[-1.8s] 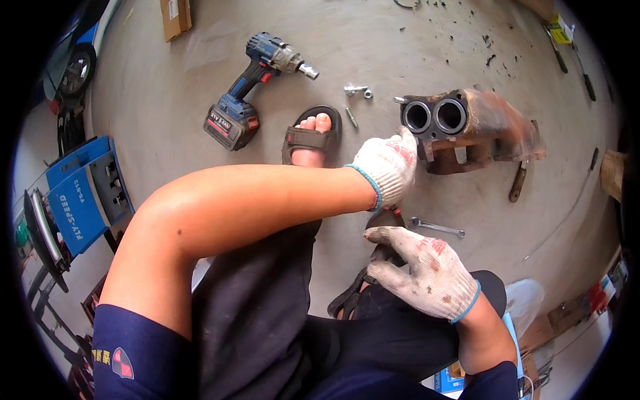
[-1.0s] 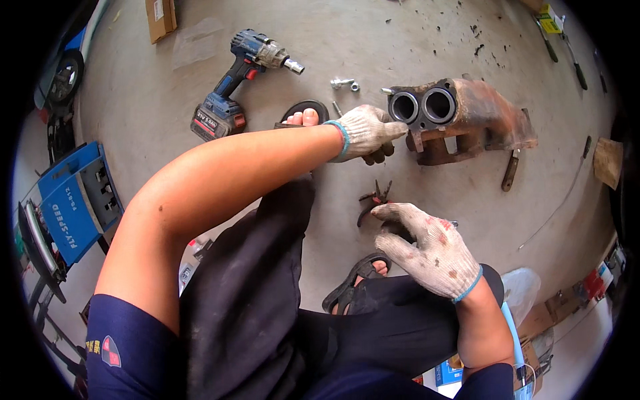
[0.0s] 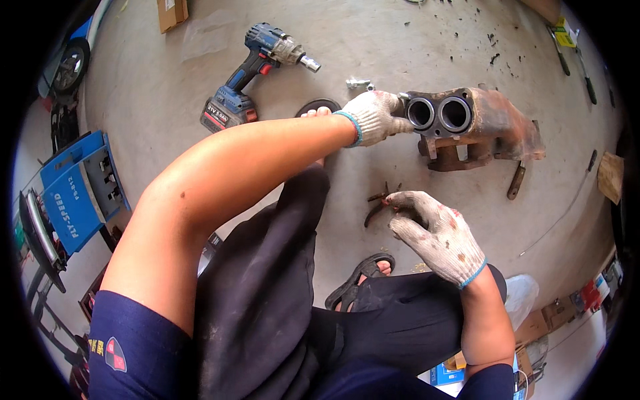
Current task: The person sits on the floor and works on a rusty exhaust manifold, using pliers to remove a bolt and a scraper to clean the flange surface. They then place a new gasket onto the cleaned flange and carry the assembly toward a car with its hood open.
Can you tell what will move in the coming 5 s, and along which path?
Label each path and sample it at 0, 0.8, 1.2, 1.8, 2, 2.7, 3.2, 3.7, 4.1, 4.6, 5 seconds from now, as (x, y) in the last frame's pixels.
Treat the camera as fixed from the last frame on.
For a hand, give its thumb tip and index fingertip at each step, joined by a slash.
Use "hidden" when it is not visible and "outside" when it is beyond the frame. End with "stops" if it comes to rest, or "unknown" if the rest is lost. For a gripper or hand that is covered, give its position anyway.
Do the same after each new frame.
metal sealing ring: (420, 113) (420, 113) (420, 113) (418, 113) (419, 114) (406, 135) (368, 184) (286, 111) (276, 109) stops
wooden-handled scraper: (518, 176) (518, 176) (518, 176) (518, 176) (518, 176) (518, 176) (518, 176) (518, 176) (518, 176) (521, 168) (550, 203)
left hand: (411, 126)/(401, 120) (383, 191)/(384, 181) (358, 175)/(367, 167) (406, 139)/(415, 122) (412, 142)/(416, 126) (402, 157)/(396, 148) (359, 194)/(348, 193) (289, 123)/(281, 116) (281, 119)/(274, 117) (326, 164)/(330, 152) (338, 154)/(331, 148)
right hand: (397, 224)/(396, 202) (399, 210)/(398, 198) (391, 206)/(391, 198) (396, 202)/(398, 191) (397, 203)/(399, 191) (409, 197)/(408, 188) (423, 178)/(441, 135) (436, 210)/(441, 206) (424, 221)/(427, 215) (513, 174)/(523, 179) (541, 235)/(550, 202)

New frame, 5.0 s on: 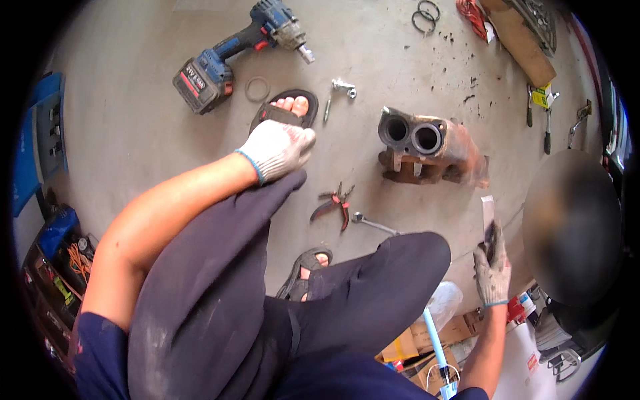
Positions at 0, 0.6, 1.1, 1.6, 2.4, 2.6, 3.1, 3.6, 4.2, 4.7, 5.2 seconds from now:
wooden-handled scraper: (489, 224) (413, 164) (388, 152) (377, 175) (388, 208) (386, 179) (370, 152) (373, 163) (371, 153) (374, 141) (349, 174)
left hand: (305, 147)/(299, 140) (307, 146)/(300, 139) (306, 148)/(299, 142) (314, 142)/(303, 135) (338, 152)/(341, 149) (334, 159)/(339, 151) (383, 163)/(366, 165) (378, 174)/(363, 176) (376, 162)/(364, 159) (381, 151)/(362, 157) (350, 162)/(347, 157)
right hand: (477, 248)/(488, 223) (434, 183)/(421, 165) (418, 173)/(407, 156) (399, 203)/(391, 175) (392, 240)/(396, 204) (389, 212)/(402, 177) (360, 178)/(368, 171) (352, 193)/(365, 183) (352, 179)/(361, 172) (352, 166)/(357, 160) (345, 191)/(354, 184)

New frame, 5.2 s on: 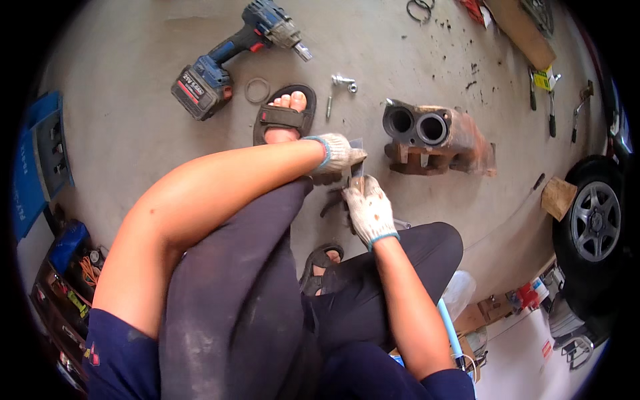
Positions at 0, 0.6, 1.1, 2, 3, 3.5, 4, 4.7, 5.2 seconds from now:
wooden-handled scraper: (357, 170) (369, 214) (412, 135) (381, 225) (380, 208) (383, 212) (479, 131) (437, 121) (434, 118)
left hand: (357, 157)/(354, 152) (342, 209)/(341, 197) (348, 155)/(341, 151) (376, 149)/(386, 116) (388, 136)/(404, 115) (396, 151)/(422, 134) (350, 123)/(353, 114) (342, 135)/(345, 129) (339, 139)/(340, 133)
right hand: (354, 187)/(363, 179) (367, 227)/(370, 222) (421, 157)/(423, 140) (395, 246)/(392, 228) (386, 229)/(388, 212) (391, 230)/(393, 214) (494, 148)/(487, 131) (467, 153)/(451, 134) (459, 147)/(444, 128)

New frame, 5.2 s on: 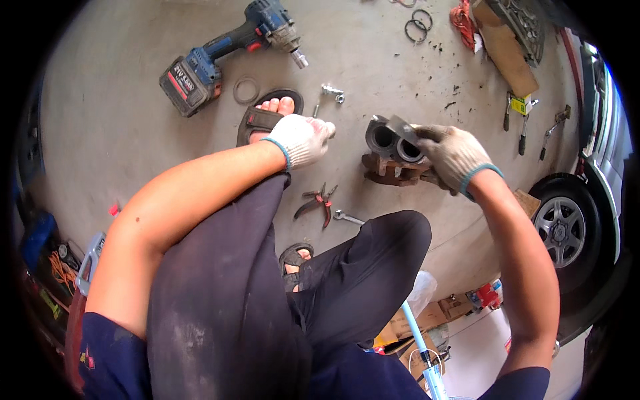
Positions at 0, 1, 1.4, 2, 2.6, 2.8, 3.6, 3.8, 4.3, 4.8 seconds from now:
rusty exhaust manifold: (405, 155) (405, 155) (405, 155) (405, 155) (405, 155) (405, 155) (406, 153) (406, 151) (446, 247) (456, 289)
metal sealing ring: (410, 149) (410, 149) (410, 149) (410, 149) (411, 147) (362, 168) (310, 163) stops
wooden-handled scraper: (415, 138) (412, 140) (307, 205) (302, 197) stops
left hand: (319, 146)/(320, 140) (403, 95)/(393, 107) (284, 79)/(291, 67) (298, 120)/(298, 106) (245, 100)/(242, 89) (238, 107)/(237, 92) (447, 150)/(422, 141) (444, 156)/(420, 138) (436, 275)/(464, 265) (421, 331)/(446, 326)
right hand: (435, 167)/(422, 147) (422, 157)/(418, 140) (310, 223)/(314, 203) (425, 190)/(421, 183) (400, 166)/(404, 152) (360, 183)/(362, 173) (426, 177)/(403, 164) (419, 170)/(400, 155) (450, 241)/(444, 223) (440, 271)/(440, 259)

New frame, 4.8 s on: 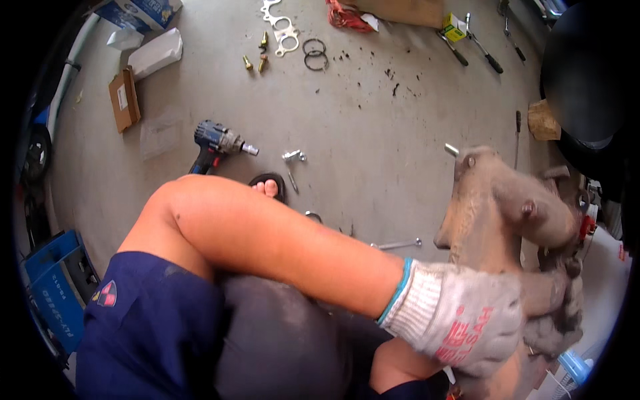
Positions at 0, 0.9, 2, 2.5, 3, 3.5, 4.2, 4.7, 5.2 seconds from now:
rusty exhaust manifold: (505, 250) (407, 194) (400, 171) (406, 167) stops
metal sealing ring: (313, 217) (313, 217) (313, 217) (313, 217) (313, 217) (313, 217) (308, 223) (326, 213) (413, 209)
left hand: (473, 320)/(498, 300) (438, 170)/(415, 164) (426, 147)/(401, 145) (247, 174)/(252, 165) (232, 190)/(229, 185) (256, 182)/(272, 177) (301, 221)/(304, 213) (318, 203)/(324, 197) (451, 202)/(427, 200)
right hand: (488, 242)/(487, 229) (411, 199)/(401, 190) (428, 180)/(426, 191) (428, 273)/(425, 268) (443, 247)/(441, 241) (422, 248)/(424, 241) (402, 254)/(405, 243) (403, 243)/(400, 231) (429, 229)/(416, 218)

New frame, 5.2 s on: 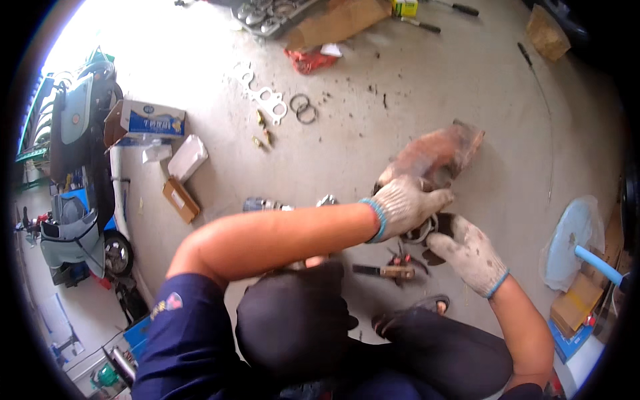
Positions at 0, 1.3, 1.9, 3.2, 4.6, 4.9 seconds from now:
silver manifold gasket: (261, 94) (261, 94) (261, 94) (210, 46) hidden hidden

